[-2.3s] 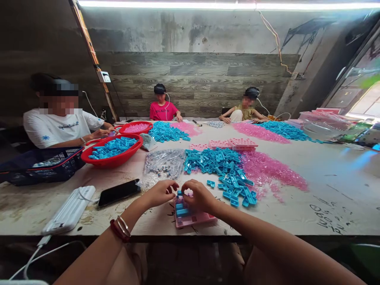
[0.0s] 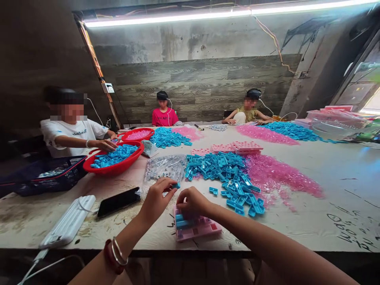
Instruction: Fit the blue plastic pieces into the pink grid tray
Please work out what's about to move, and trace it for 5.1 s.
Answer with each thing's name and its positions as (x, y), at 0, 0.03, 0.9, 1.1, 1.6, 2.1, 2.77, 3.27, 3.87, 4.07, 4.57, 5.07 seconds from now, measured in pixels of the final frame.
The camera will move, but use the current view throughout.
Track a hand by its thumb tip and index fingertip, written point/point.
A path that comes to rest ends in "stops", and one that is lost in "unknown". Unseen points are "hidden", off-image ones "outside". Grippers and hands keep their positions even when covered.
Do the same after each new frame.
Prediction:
blue plastic keycap: (178, 186) (177, 186) (179, 201) (178, 204) (178, 204) (179, 205) (180, 207) (180, 205) (180, 207) stops
left hand: (176, 188)/(178, 185) (176, 189)/(179, 185) (180, 204)/(182, 199) (178, 205)/(181, 200) (179, 208)/(179, 202) (178, 208)/(178, 205) (179, 211)/(177, 206) (178, 211)/(177, 206) (180, 209)/(180, 207) stops

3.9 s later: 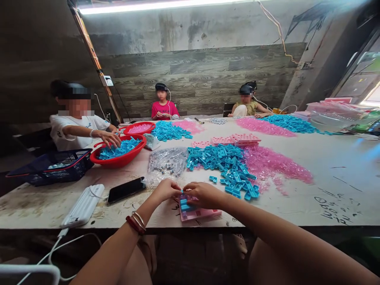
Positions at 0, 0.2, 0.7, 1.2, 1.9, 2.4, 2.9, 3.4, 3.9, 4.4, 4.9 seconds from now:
pink grid tray: (199, 208) (199, 208) (199, 208) (199, 208) (196, 202) (202, 200) (199, 200) (202, 196) (197, 198) (186, 202) (186, 203)
blue plastic keycap: (182, 193) (182, 193) (181, 194) (182, 195) (180, 183) (188, 183) (186, 182) (187, 182) (183, 181) (177, 185) (172, 189)
left hand: (183, 194)/(183, 193) (184, 194)/(184, 193) (185, 195)/(183, 193) (184, 195)/(182, 193) (185, 182)/(183, 186) (189, 185)/(189, 186) (186, 185)/(186, 186) (188, 186)/(189, 184) (184, 182)/(183, 183) (176, 186)/(173, 186) (165, 174)/(167, 167)
right hand: (189, 202)/(183, 196) (187, 202)/(182, 196) (187, 203)/(186, 200) (187, 212)/(181, 196) (186, 214)/(181, 178) (191, 187)/(193, 186) (188, 187)/(192, 186) (191, 186)/(192, 182) (199, 175)/(195, 175) (226, 175)/(219, 173) (222, 167)/(218, 167)

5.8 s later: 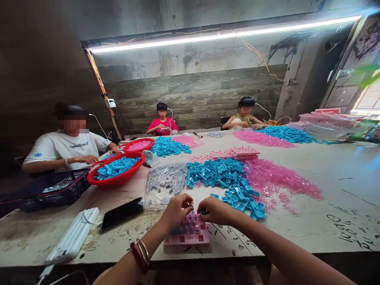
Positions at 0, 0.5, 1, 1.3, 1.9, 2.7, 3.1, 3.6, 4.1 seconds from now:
pink grid tray: (186, 230) (181, 233) (180, 234) (177, 236) stops
blue plastic keycap: (202, 212) (208, 200) (207, 200) (205, 201) (204, 206) (202, 210) stops
left hand: (191, 209)/(193, 204) (189, 214)/(197, 214) (188, 215)/(197, 218) (186, 217)/(196, 223) (185, 216)/(194, 220) stops
right hand: (204, 217)/(198, 217) (205, 204)/(198, 197) (207, 204)/(200, 195) (207, 205)/(202, 198) (207, 211)/(203, 204) (207, 212)/(203, 210) (206, 212)/(203, 211) stops

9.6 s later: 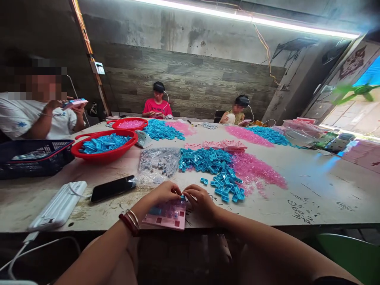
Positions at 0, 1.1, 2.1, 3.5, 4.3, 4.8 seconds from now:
pink grid tray: (166, 214) (167, 216) (172, 202) (172, 202) (172, 203) (170, 200)
blue plastic keycap: (183, 198) (180, 201) (188, 187) stops
blue plastic keycap: (204, 180) (204, 180) (203, 183) (197, 195) (202, 188) (203, 190)
left hand: (179, 198)/(181, 199) (179, 201)/(179, 199) (152, 174)/(157, 172) (154, 185)/(157, 185) (186, 200)/(191, 200) (186, 201)/(190, 207)
right hand: (184, 195)/(181, 198) (184, 201)/(180, 208) (201, 184)/(196, 176) (201, 198)/(191, 195) (201, 195)/(197, 188) (200, 198)/(196, 191)

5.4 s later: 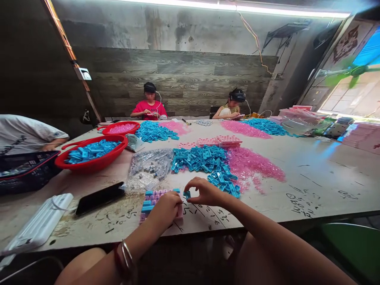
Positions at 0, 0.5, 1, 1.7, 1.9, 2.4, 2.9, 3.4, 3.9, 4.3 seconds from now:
pink grid tray: (161, 206) (165, 206) (163, 206) (165, 206) (164, 206) (165, 206) (165, 204) (172, 202) stops
blue plastic keycap: (187, 194) (182, 197) (175, 198) (169, 203) (168, 203) (171, 201) (176, 199) stops
long blue plastic keycap: hidden hidden hidden hidden hidden hidden hidden hidden (209, 170) (191, 190)
left hand: (174, 206)/(183, 210) (173, 201)/(176, 196) (176, 203)/(178, 202) (181, 205)/(179, 205) (180, 205)/(180, 205) (179, 206)/(179, 207) (179, 204)/(179, 207) (174, 186)/(177, 187) (142, 179)/(145, 177) (146, 181)/(148, 179)
right hand: (190, 200)/(185, 194) (184, 204)/(181, 195) (178, 208)/(177, 207) (180, 210)/(180, 210) (180, 209)/(179, 211) (178, 209)/(180, 211) (194, 193)/(192, 190) (220, 178)/(214, 172) (213, 176)/(203, 168) (199, 192)/(182, 187)

